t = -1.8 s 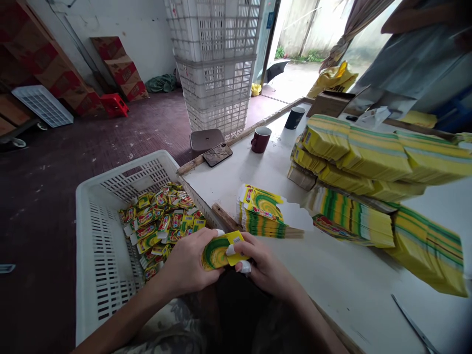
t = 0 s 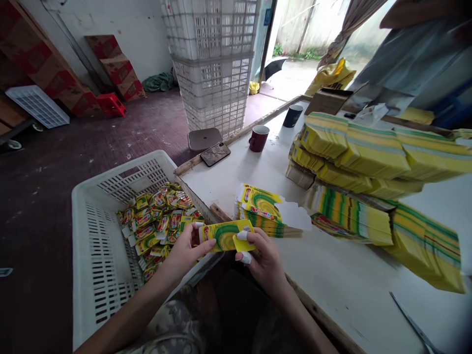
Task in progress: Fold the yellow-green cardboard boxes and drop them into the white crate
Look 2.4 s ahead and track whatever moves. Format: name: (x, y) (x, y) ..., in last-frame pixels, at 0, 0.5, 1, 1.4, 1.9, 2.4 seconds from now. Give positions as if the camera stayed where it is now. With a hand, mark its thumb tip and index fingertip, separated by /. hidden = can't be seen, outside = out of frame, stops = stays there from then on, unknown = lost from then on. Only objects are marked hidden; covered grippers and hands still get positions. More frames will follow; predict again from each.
bunch of flat yellow-green cardboard boxes: (226, 237) (221, 240) (221, 238) (225, 239) (216, 245) (218, 251)
left hand: (216, 238)/(207, 229) (213, 238)/(205, 223) (214, 237)/(210, 225) (219, 245)/(214, 231) (211, 258)/(214, 231) (215, 268)/(221, 243)
right hand: (235, 253)/(238, 239) (232, 257)/(232, 241) (231, 251)/(231, 238) (235, 246)/(238, 221) (224, 244)/(217, 226) (224, 244)/(219, 228)

